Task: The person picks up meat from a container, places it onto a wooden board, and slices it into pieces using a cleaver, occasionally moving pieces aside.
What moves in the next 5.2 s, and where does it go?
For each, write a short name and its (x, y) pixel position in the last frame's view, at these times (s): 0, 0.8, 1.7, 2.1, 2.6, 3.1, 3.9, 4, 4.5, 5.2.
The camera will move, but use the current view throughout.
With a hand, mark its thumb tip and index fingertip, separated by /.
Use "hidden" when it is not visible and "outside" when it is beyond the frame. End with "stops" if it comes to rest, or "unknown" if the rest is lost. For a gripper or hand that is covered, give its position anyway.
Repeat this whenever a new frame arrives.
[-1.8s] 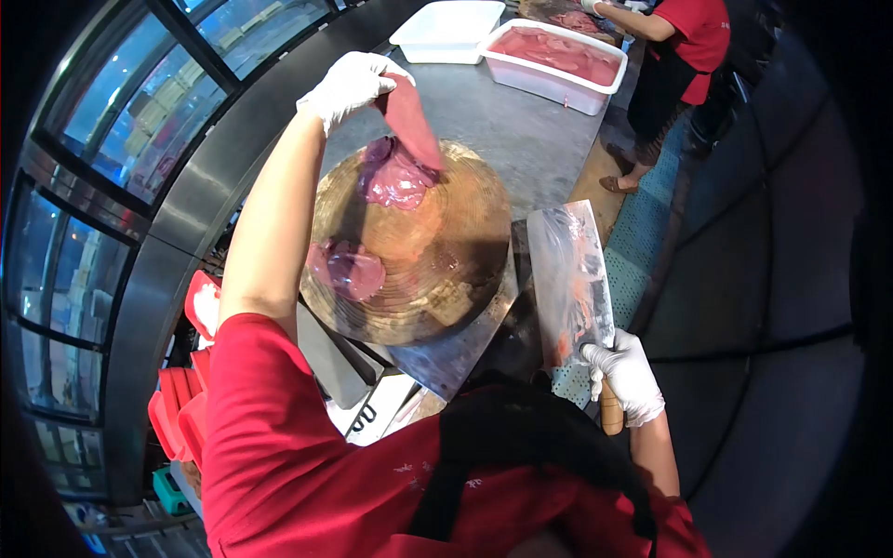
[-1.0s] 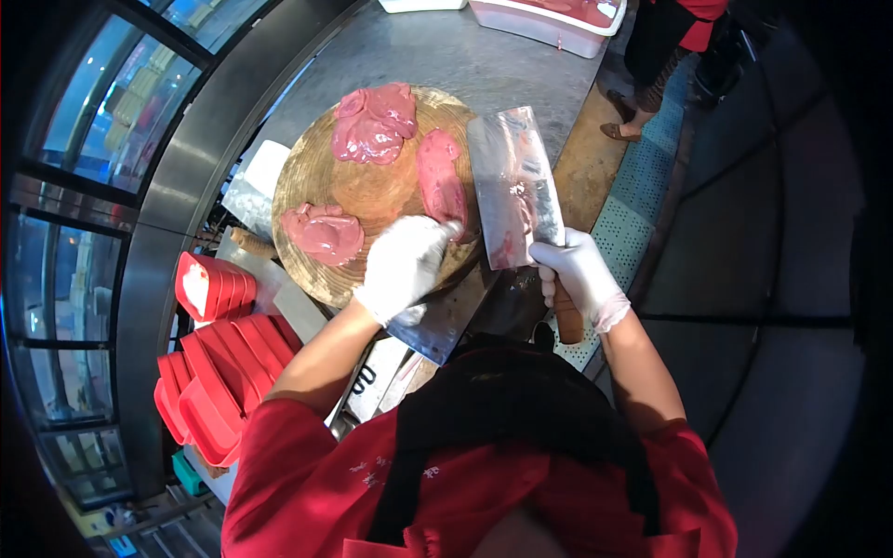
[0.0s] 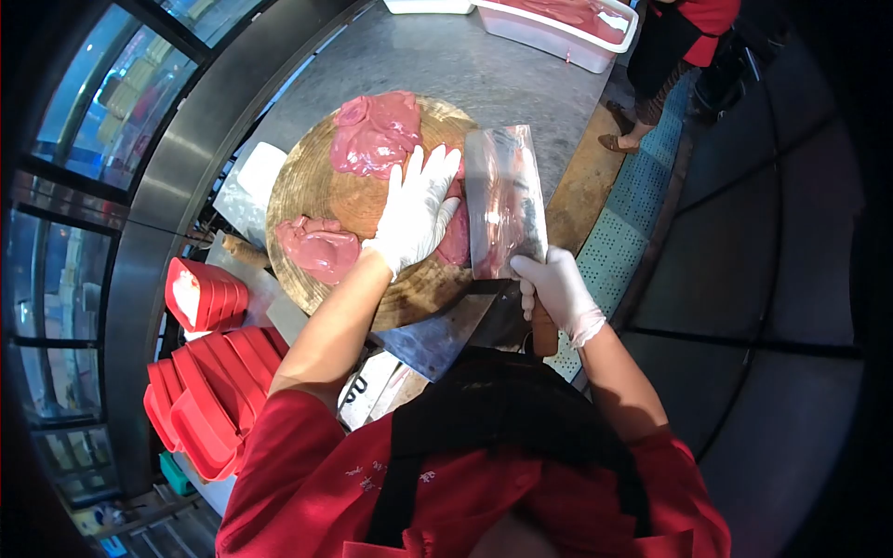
steel cleaver with wooden handle: (508, 209) (503, 219) (480, 170) (486, 205) (480, 222) (469, 245) (406, 314) (401, 310) (478, 290) (625, 221)
thin slice of raw meat: hidden hidden hidden hidden hidden hidden (351, 296) (339, 290) (343, 255) (343, 255)
left hand: (450, 202)/(457, 155) (446, 211)/(452, 162) (438, 194)/(446, 148) (436, 209)/(446, 163) (435, 215)/(443, 168) (430, 218)/(437, 171) (316, 257)/(321, 233) (304, 250)/(309, 229) (344, 210)/(340, 176) (542, 274)/(558, 255)
right hand: (513, 259)/(517, 268) (514, 269)/(517, 277) (493, 213)/(503, 228) (497, 250)/(507, 263) (492, 266)/(503, 282) (484, 290)/(494, 302) (455, 355)/(467, 350) (446, 351)/(460, 347) (519, 353)/(526, 352) (622, 268)/(620, 275)

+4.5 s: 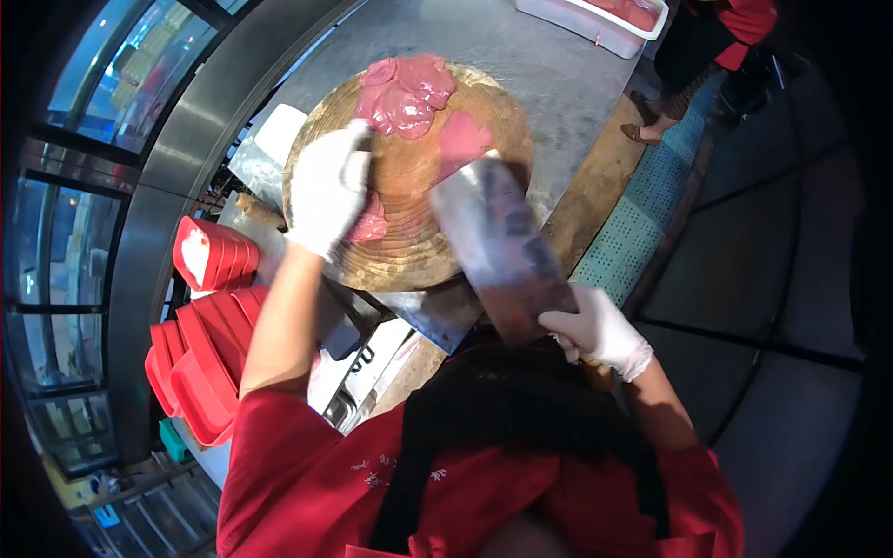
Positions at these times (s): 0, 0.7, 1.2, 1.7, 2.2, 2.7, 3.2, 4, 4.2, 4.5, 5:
steel cleaver with wooden handle: (502, 254) (652, 199) (598, 204) (589, 201) (601, 218) (586, 225) (595, 249) (604, 239) (599, 237) (567, 214) (541, 204)
long piece of raw meat: (462, 146) (462, 146) (462, 146) (481, 174) (488, 152) (346, 208) stops
narrow piece of raw meat: hidden hidden hidden hidden hidden hidden (400, 88) (479, 68) (489, 142) (490, 180) (490, 189)
left hand: (367, 164)/(366, 130) (568, 244)/(585, 225) (437, 200)/(432, 187) (460, 135)/(484, 120) (460, 140)/(452, 126) (322, 163)/(317, 144) (388, 77)/(388, 70) (466, 50)/(472, 52) (486, 184)/(486, 179) (491, 254)/(493, 241) (479, 182)/(480, 145)
right hand: (541, 322)/(547, 323) (647, 246)/(644, 253) (607, 256)/(603, 264) (606, 257)/(604, 265) (615, 276)/(613, 285) (599, 289)/(600, 295) (595, 314)/(595, 309) (606, 299)/(607, 300) (603, 298)/(603, 304) (576, 274)/(578, 282) (548, 259)/(551, 268)

